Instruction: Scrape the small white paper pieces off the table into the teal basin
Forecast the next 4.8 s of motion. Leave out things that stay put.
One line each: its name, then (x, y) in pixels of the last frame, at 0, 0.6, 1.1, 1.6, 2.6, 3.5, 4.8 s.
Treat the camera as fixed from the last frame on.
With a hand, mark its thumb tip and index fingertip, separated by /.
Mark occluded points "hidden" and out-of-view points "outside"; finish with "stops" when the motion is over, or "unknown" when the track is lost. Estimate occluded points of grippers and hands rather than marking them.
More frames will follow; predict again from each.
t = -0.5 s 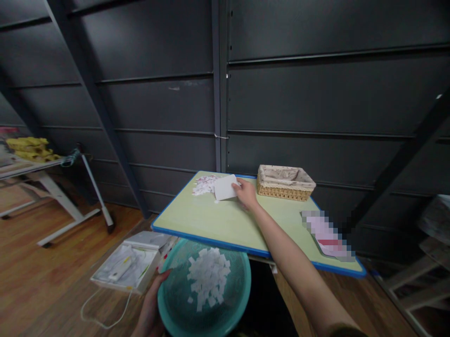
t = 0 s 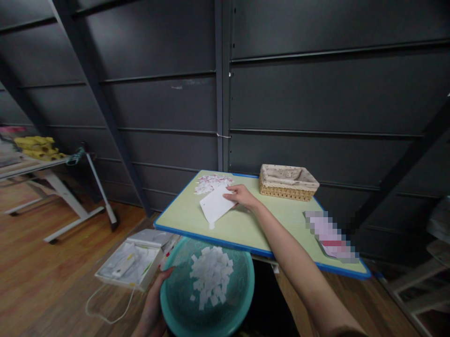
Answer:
white plastic scraper: (217, 204) (210, 219) (228, 181) (228, 183) (227, 186) stops
small bunch of white paper pieces: (212, 226) (211, 244) hidden hidden hidden hidden hidden
right hand: (223, 197)/(223, 197) (218, 209)/(214, 205) (233, 181)/(234, 180) (239, 184)/(238, 183) (237, 182)/(236, 183) stops

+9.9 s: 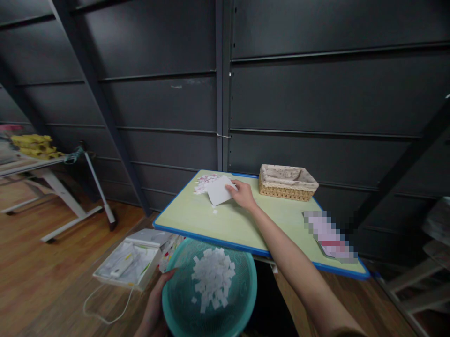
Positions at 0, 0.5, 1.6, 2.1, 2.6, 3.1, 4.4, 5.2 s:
white plastic scraper: (219, 190) (220, 194) (213, 209) (228, 181) (227, 185) (224, 187) (219, 189) (221, 194)
small bunch of white paper pieces: (214, 211) (214, 212) (209, 232) hidden hidden hidden hidden hidden
small bunch of white paper pieces: hidden hidden hidden hidden (219, 199) (214, 205) (214, 205) (211, 212)
right hand: (228, 186)/(226, 185) (228, 187)/(227, 189) (218, 200)/(222, 202) (236, 178)/(236, 182) (234, 182)/(234, 184) (232, 183)/(232, 185) (226, 186)/(225, 186) (228, 187)/(227, 189)

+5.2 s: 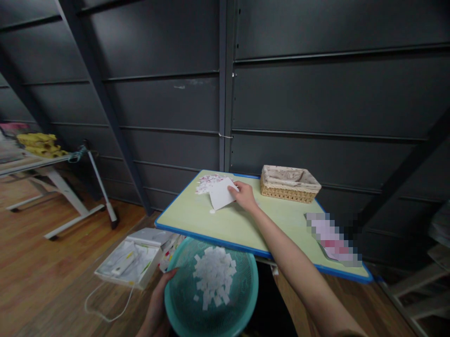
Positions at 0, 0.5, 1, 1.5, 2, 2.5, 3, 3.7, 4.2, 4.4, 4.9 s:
white plastic scraper: (223, 194) (222, 190) (219, 197) (218, 204) (214, 211) (218, 199) (216, 209) (227, 188) (222, 195) (222, 197) (212, 202)
small bunch of white paper pieces: (212, 212) (215, 209) (213, 216) (212, 227) (210, 236) hidden hidden hidden hidden hidden hidden
small bunch of white paper pieces: hidden hidden hidden hidden hidden (211, 221) (212, 233) hidden hidden hidden hidden
right hand: (230, 187)/(228, 189) (230, 186)/(228, 187) (227, 189)/(229, 193) (223, 195)/(228, 198) (220, 200)/(227, 203) (225, 192)/(231, 197) (222, 200)/(227, 201) (234, 183)/(233, 185) (230, 187)/(231, 192) (229, 189)/(233, 195) (222, 193)/(222, 196)

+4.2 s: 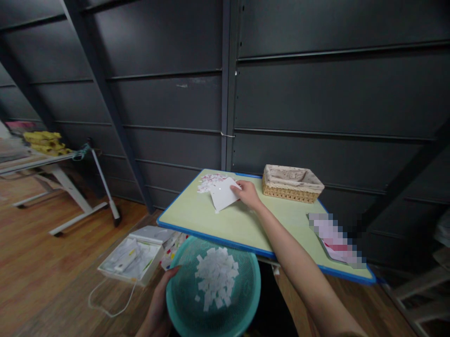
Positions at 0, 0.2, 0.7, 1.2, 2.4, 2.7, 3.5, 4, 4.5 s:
white plastic scraper: (224, 194) (223, 196) (214, 201) (227, 188) (223, 192) (225, 194) (220, 192) (229, 192) (223, 192)
right hand: (232, 187)/(233, 191) (231, 188)/(235, 194) (224, 192)/(224, 195) (235, 182)/(233, 183) (232, 184)/(230, 185) (233, 185)/(231, 187) (228, 186)/(227, 187) (236, 184)/(233, 186) (230, 185)/(228, 187)

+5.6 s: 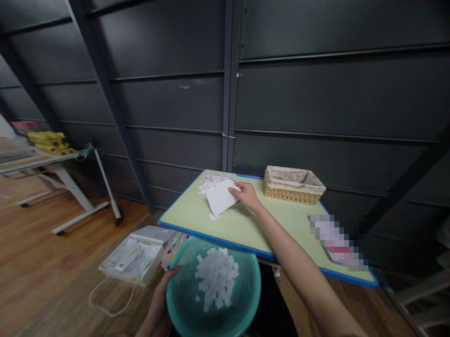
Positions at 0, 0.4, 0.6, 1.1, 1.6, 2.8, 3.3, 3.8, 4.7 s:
white plastic scraper: (221, 198) (221, 199) (220, 201) (219, 200) (219, 203) (216, 211) (219, 202) (214, 213) (212, 211)
small bunch of white paper pieces: (213, 217) (212, 218) (213, 220) (213, 223) (214, 226) (213, 235) (213, 237) (211, 236) (208, 235)
right hand: (229, 189)/(229, 193) (228, 191)/(230, 195) (227, 192)/(229, 196) (226, 191)/(228, 195) (225, 194)/(228, 197) (221, 201)/(224, 202) (225, 192)/(228, 194) (221, 201)/(222, 201) (220, 200)/(220, 200)

